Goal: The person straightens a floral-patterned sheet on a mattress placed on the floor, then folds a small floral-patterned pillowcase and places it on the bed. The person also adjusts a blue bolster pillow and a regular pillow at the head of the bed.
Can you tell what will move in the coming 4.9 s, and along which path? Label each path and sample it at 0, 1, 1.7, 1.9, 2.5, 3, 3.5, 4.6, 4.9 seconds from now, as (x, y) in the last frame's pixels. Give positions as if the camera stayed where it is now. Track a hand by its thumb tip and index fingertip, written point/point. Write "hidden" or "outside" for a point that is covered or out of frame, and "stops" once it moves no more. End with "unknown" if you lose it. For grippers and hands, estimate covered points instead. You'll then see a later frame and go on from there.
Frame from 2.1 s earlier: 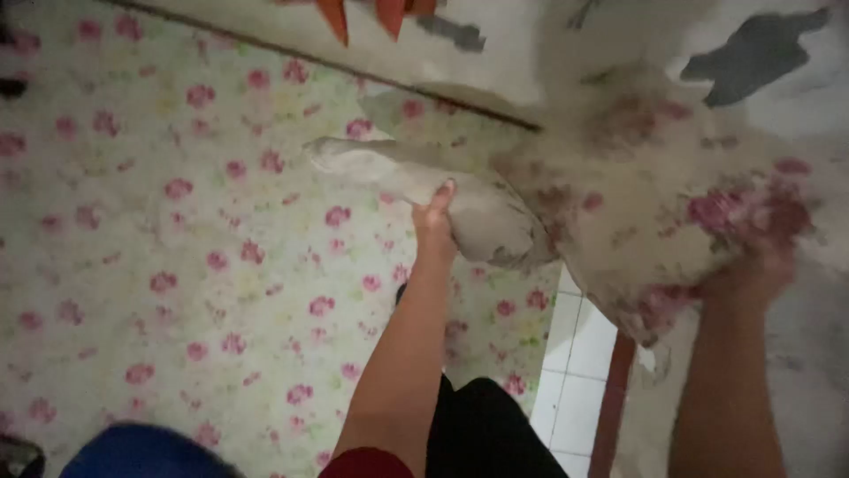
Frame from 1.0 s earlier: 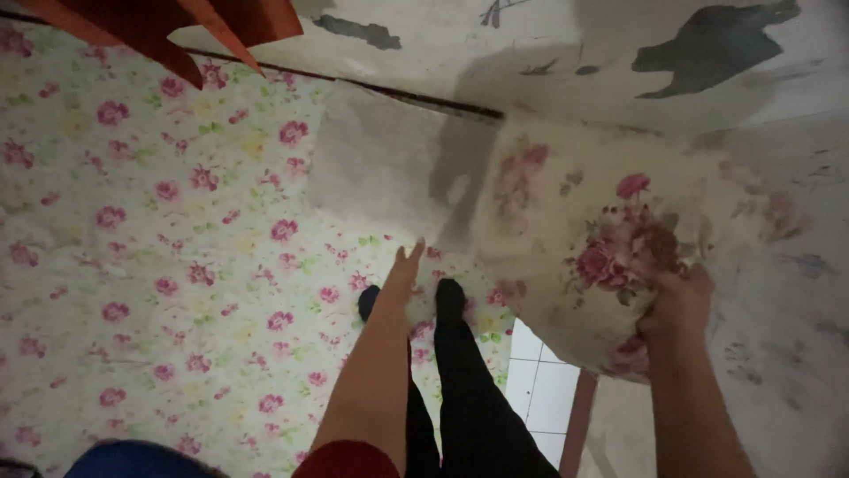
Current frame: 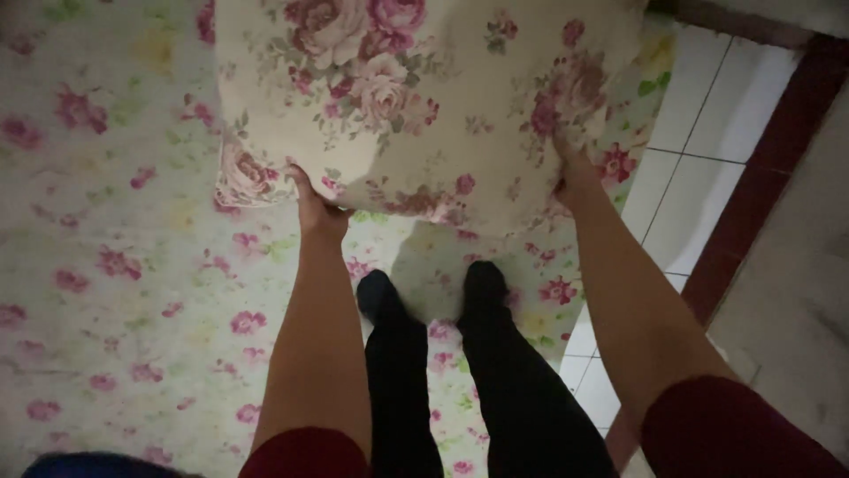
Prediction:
cream pillow with rose print: (418, 93) (603, 118) stops
blue bolster: (93, 467) (93, 467) (93, 467) (93, 467) (93, 467) (182, 457) (161, 456) (89, 48) outside
left hand: (290, 168)/(318, 158) (339, 341)/(347, 329) outside outside outside outside outside outside outside
right hand: (558, 133)/(569, 128) (451, 311)/(456, 276) outside outside outside (18, 474)/outside (25, 441)/(36, 427) (336, 92)/(347, 94) outside

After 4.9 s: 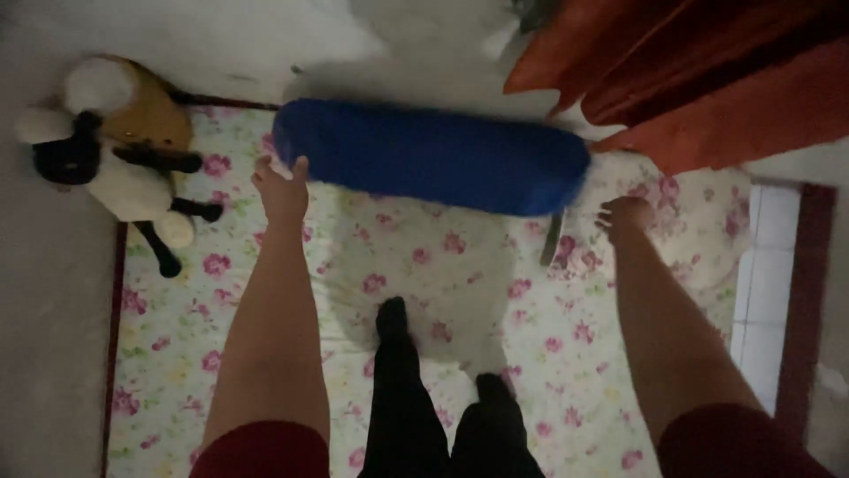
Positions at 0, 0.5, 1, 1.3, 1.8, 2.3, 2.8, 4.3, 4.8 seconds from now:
blue bolster: (431, 157) (405, 153) stops
bolster in floral drawstring cover: outside outside outside outside outside outside outside outside (422, 443)
left hand: (302, 164)/(269, 162) (356, 291)/(353, 288) (390, 447)/(389, 442) outside outside outside outside outside outside
right hand: (619, 199)/(612, 195) (521, 258)/(521, 252) (424, 397)/(422, 387) (383, 477)/(378, 466) outside outside outside outside outside

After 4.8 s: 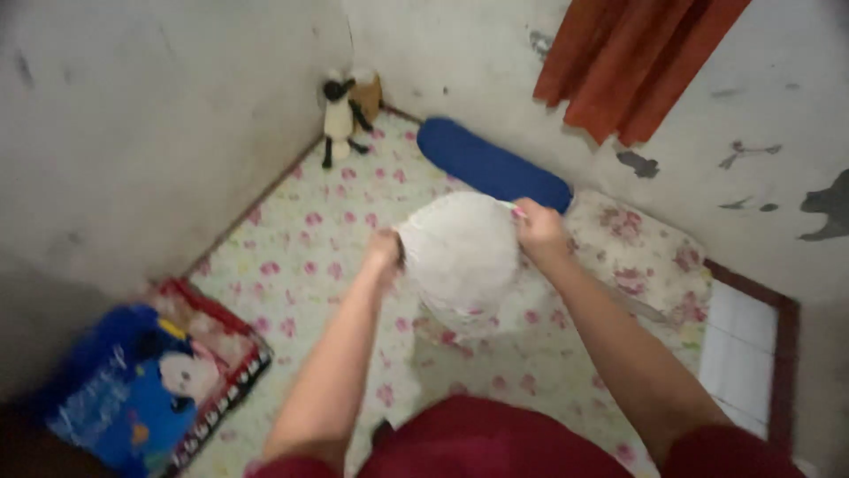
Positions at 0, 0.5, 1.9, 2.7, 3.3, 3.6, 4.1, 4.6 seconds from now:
bolster in floral drawstring cover: (459, 263) (455, 247) (457, 258) (454, 273) (454, 287) (446, 286) (432, 276) (436, 316)
left hand: (398, 228)/(408, 240) (403, 207)/(401, 218) (409, 255)/(415, 264) (409, 247)/(404, 250) (409, 265)/(413, 270) (399, 267)/(404, 270) (407, 268)/(395, 270) (462, 343)/(461, 335)
right hand: (512, 207)/(508, 202) (508, 218)/(509, 210) (505, 207)/(509, 210) (518, 253)/(516, 260) (460, 324)/(459, 315) (455, 322)/(455, 322) (451, 309)/(456, 308) (455, 337)/(453, 336)

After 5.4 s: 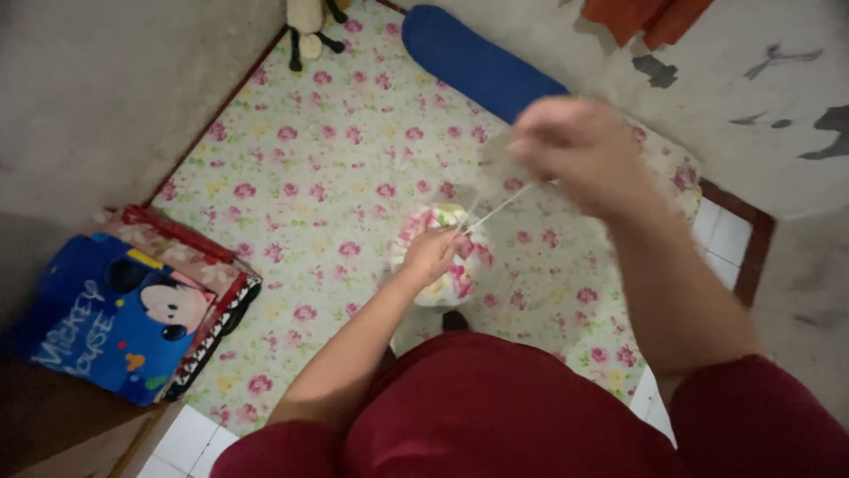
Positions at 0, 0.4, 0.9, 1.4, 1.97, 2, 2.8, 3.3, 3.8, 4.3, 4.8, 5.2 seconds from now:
bolster in floral drawstring cover: (439, 256) (439, 260) (432, 284) (430, 294) (438, 285) (438, 284) (434, 285) (438, 264) (441, 297) (442, 292) stops
left hand: (461, 243)/(467, 243) (460, 250)/(460, 244) (463, 282)/(459, 286) (460, 301)/(459, 310) (384, 251)/(387, 261) (379, 250)/(382, 257) (373, 245)/(370, 258) (354, 238)/(364, 239) (439, 255)/(445, 254) (430, 263)/(432, 263) (431, 253)/(439, 252) (431, 261)/(431, 261)
right hand: (508, 154)/(509, 160) (506, 195)/(512, 195) (475, 147)/(474, 113) (451, 289)/(448, 291) (494, 236)/(491, 235) (496, 234)/(492, 232) (503, 243)/(501, 246) (497, 225)/(491, 223) (441, 262)/(436, 250) (449, 268)/(447, 270) (441, 262)/(444, 261) (451, 254)/(447, 256)

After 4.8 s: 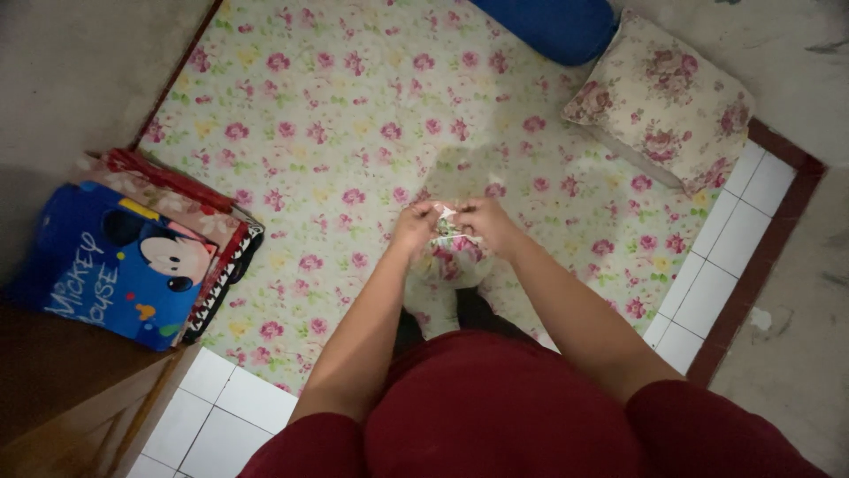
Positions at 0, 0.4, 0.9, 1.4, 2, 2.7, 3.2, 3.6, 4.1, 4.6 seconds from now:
bolster in floral drawstring cover: (452, 250) (452, 248) (449, 235) (439, 239) (442, 235) (450, 246) (451, 248) (454, 249) (452, 249) (441, 252)
left hand: (441, 210)/(450, 208) (442, 217)/(441, 216) (379, 224)/(381, 234) (388, 224)/(386, 237) (393, 210)/(396, 211) (425, 232)/(422, 220) (446, 240)/(449, 241) (464, 243)/(464, 240) (454, 241)/(458, 243) (448, 251)/(445, 258)
right hand: (453, 219)/(456, 216) (464, 209)/(459, 211) (482, 206)/(481, 212) (495, 206)/(500, 212) (486, 228)/(490, 230) (483, 243)/(487, 237) (472, 263)/(472, 263) (480, 238)/(479, 239) (468, 224)/(468, 219) (451, 259)/(448, 252)

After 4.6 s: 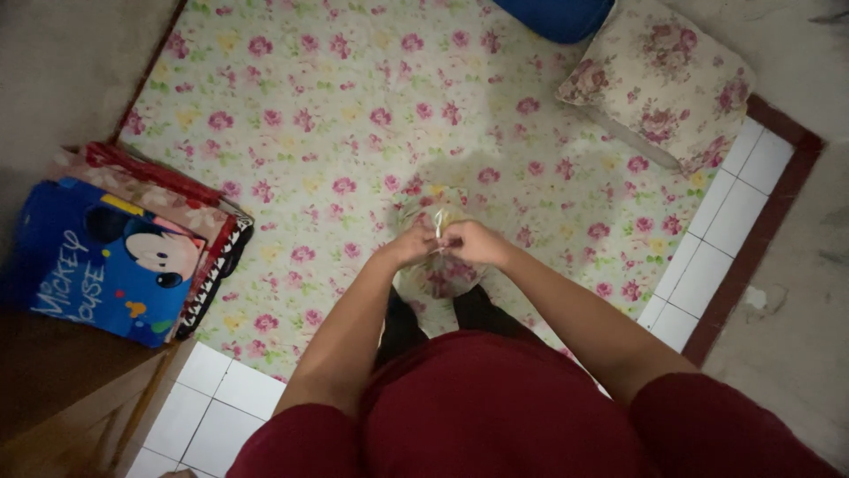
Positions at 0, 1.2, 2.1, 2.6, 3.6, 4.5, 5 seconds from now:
left hand: (445, 243)/(442, 250) (436, 232)/(437, 227) stops
right hand: (448, 251)/(445, 244) (447, 226)/(446, 223) (446, 225)/(445, 221) (446, 225)/(448, 218) (450, 232)/(443, 225) (447, 232)/(440, 229) (445, 235)/(440, 233)

